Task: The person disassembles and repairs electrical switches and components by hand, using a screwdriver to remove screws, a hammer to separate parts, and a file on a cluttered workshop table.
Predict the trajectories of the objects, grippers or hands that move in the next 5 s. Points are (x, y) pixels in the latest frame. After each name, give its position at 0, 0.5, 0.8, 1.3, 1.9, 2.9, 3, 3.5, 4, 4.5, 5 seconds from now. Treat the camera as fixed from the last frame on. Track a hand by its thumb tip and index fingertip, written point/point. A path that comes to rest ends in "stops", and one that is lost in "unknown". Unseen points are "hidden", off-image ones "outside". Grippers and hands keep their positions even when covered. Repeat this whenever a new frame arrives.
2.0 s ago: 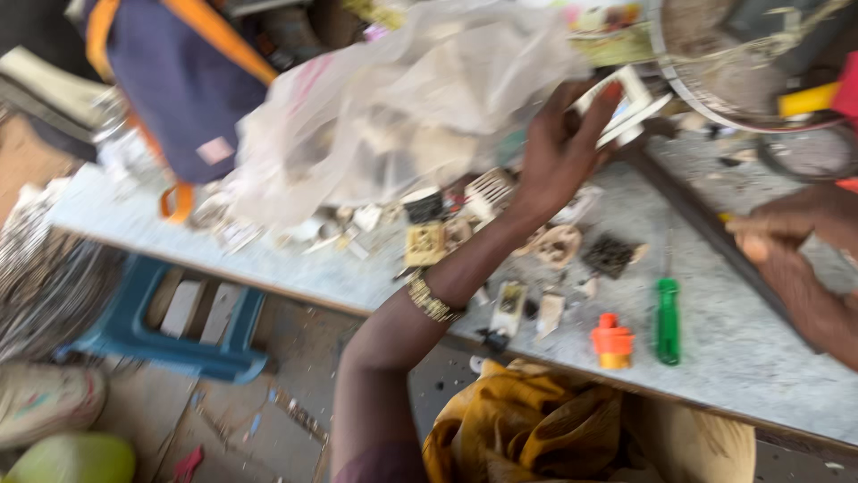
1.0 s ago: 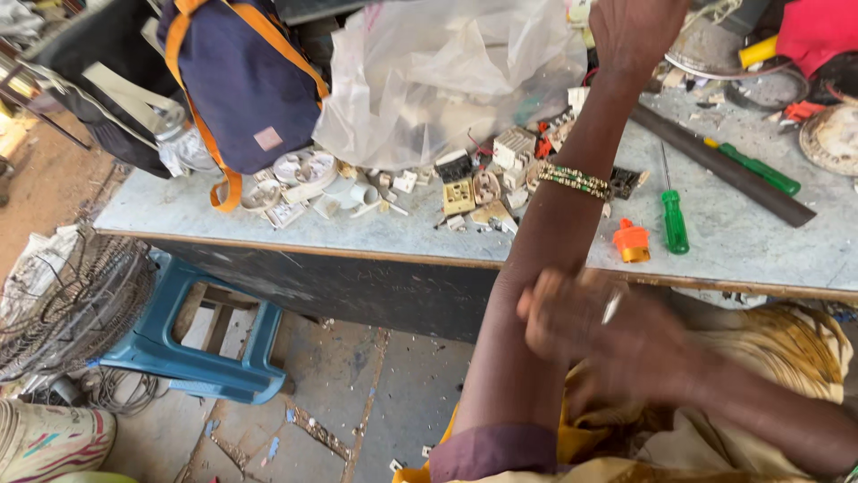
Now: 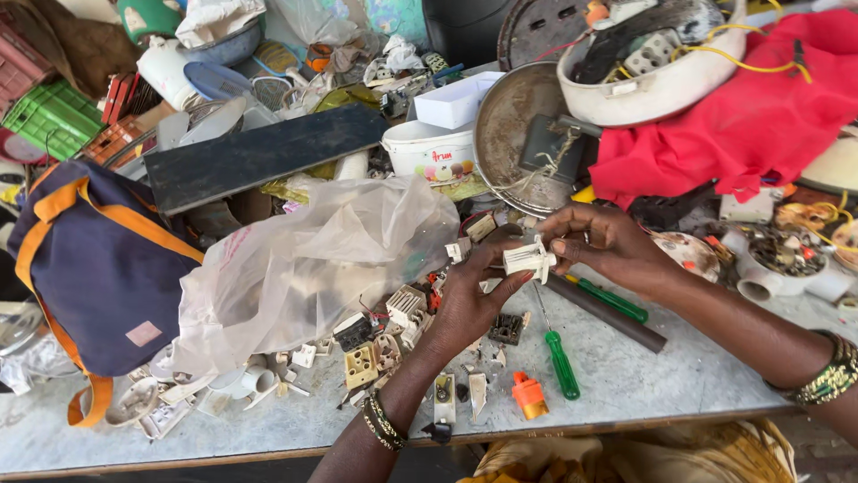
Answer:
white slotted fan regulator switch: (528, 259) (509, 264) (523, 271) (516, 288) (520, 282) (518, 283) (514, 283) (513, 284) (515, 289) (515, 289) (526, 281)
left hand: (529, 277)/(521, 244) (511, 283)/(497, 246) (527, 293)/(519, 255) (546, 316)/(529, 254) (528, 297)/(517, 257) (522, 299)/(520, 269) (521, 298)/(520, 268) (522, 289)/(522, 274) (533, 307)/(526, 276) (535, 308)/(525, 271) (538, 316)/(523, 244)
right hand: (553, 248)/(540, 237) (540, 267)/(537, 240) (533, 274)/(537, 250) (535, 283)/(532, 257) (542, 273)/(548, 265) (544, 277)/(535, 251) (543, 281)/(534, 253) (537, 290)/(537, 269) (546, 287)/(544, 268) (546, 285)/(544, 269) (557, 265)/(557, 254)

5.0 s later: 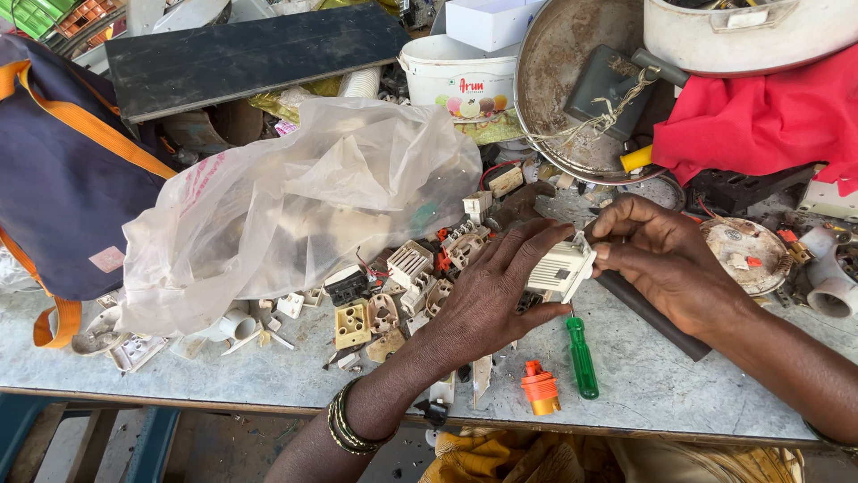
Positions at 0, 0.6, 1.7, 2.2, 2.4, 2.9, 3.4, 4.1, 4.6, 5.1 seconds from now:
white slotted fan regulator switch: (559, 268) (535, 269) (549, 278) (539, 276) (541, 276) (557, 319) (565, 318) (561, 284) (569, 290) (566, 282)
left hand: (569, 313)/(566, 226) (553, 311)/(533, 249) (553, 290)/(555, 266) (543, 286)/(540, 260) (553, 289)/(546, 259) (542, 287)/(563, 283) (552, 296)/(562, 291) (552, 285)/(548, 263) (555, 297)/(555, 266) (563, 298)/(555, 244)
right hand: (599, 253)/(599, 239) (593, 286)/(593, 291) (579, 273)/(578, 291) (564, 277)/(570, 293) (569, 271)/(569, 288) (582, 299)/(594, 313) (580, 286)/(585, 294) (574, 280)/(577, 267) (574, 283)/(582, 273) (580, 276)/(585, 265)

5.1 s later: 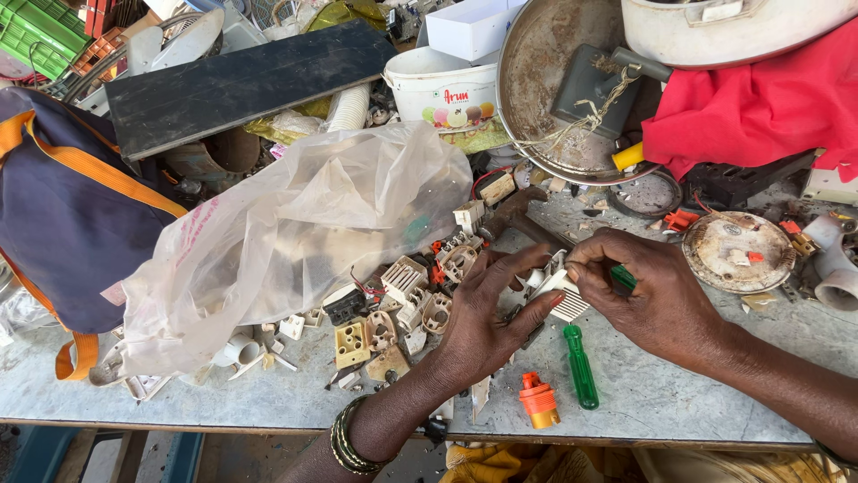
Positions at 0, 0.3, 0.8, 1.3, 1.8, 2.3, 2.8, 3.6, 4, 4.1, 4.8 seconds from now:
left hand: (557, 305)/(546, 250) (549, 296)/(546, 251) (541, 298)/(542, 253) (548, 303)/(553, 260) (547, 300)/(551, 260) (545, 296)/(549, 260) (554, 302)/(558, 260) (543, 305)/(551, 264) stops
right hand: (573, 281)/(578, 270) (578, 272)/(570, 267) (583, 287)/(564, 260) (571, 286)/(575, 274) (575, 285)/(575, 269) (582, 274)/(583, 261) (578, 284)/(579, 266) (583, 290)/(574, 269) stops

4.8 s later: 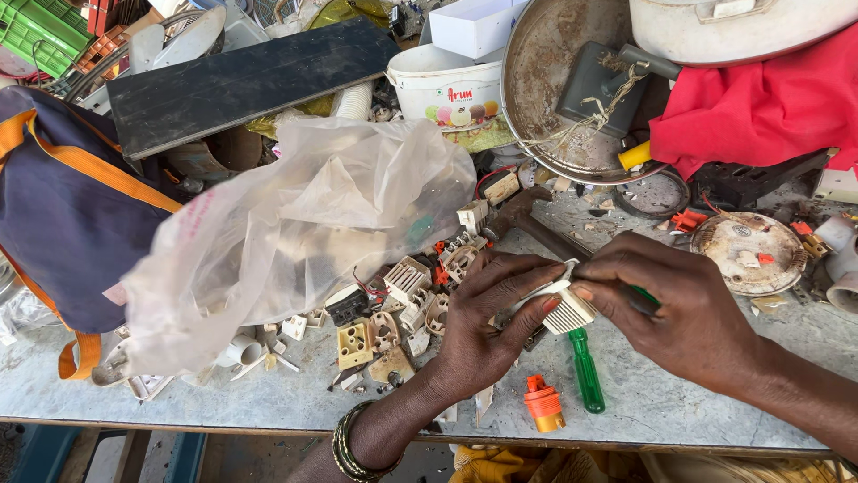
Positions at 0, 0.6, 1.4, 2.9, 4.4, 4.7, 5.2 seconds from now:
right hand: (586, 297)/(588, 278) (610, 301)/(586, 275) (613, 313)/(592, 286) (597, 306)/(579, 269) (595, 295)/(591, 285) (592, 288)/(589, 269) (602, 289)/(590, 275)

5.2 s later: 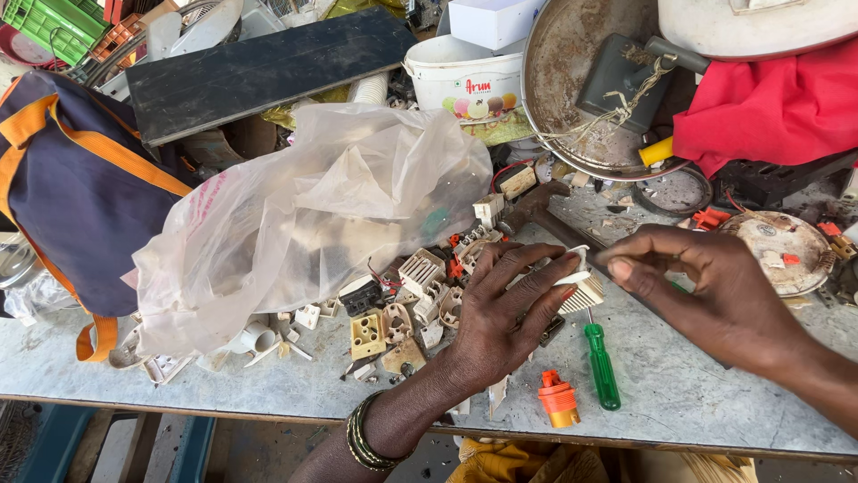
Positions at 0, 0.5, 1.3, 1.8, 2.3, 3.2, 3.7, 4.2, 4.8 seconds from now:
white slotted fan regulator switch: (576, 284) (565, 278) (580, 285) (581, 285) (582, 290) (599, 285) (582, 274) (601, 277) (585, 285)
left hand: (570, 302)/(575, 259) (562, 292)/(566, 253) (571, 297)/(576, 256) (574, 303)/(578, 257) (576, 309)/(582, 264) (589, 301)/(596, 265) (583, 275)/(579, 253) (585, 296)/(588, 261) (575, 298)/(582, 257)
right hand: (616, 284)/(604, 269) (617, 308)/(594, 272) (608, 286)/(598, 255) (611, 281)/(609, 262) (607, 291)/(600, 274) (621, 281)/(626, 265) unknown

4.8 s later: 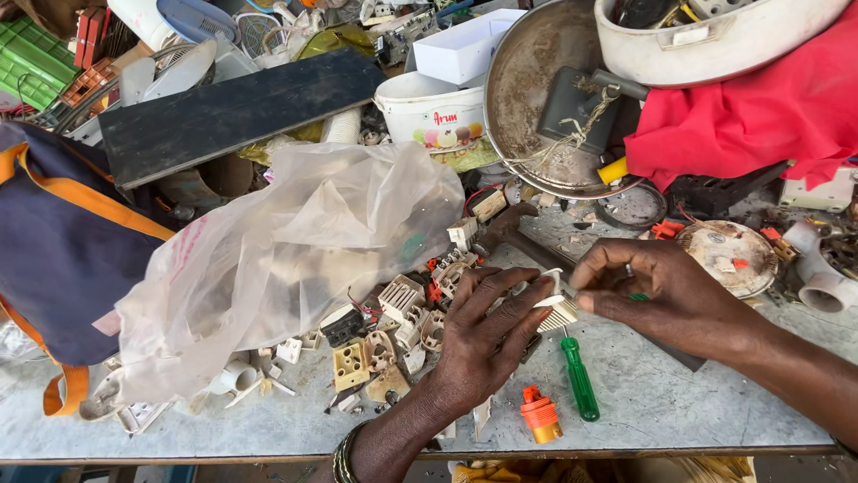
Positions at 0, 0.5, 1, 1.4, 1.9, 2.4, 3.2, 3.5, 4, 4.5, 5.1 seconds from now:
white slotted fan regulator switch: (554, 306) (549, 303) (549, 299) (546, 298) (547, 301) (540, 295) (534, 290) (540, 294) stops
left hand: (545, 319)/(548, 280) (549, 319)/(549, 278) (540, 311)/(546, 276) (539, 310)/(542, 275) (539, 314)/(543, 276) (533, 306)/(535, 270) (530, 298)/(530, 267) (535, 302)/(535, 270) (539, 306)/(539, 273) stops
right hand: (578, 313)/(576, 304) (593, 311)/(569, 285) (584, 304)/(566, 273) (573, 298)/(560, 274) (564, 300)/(572, 287) (593, 299)/(568, 282) (590, 305)/(556, 282) (579, 301)/(549, 272) (571, 288)/(559, 269) (566, 300)/(567, 286) (561, 295)/(561, 283)

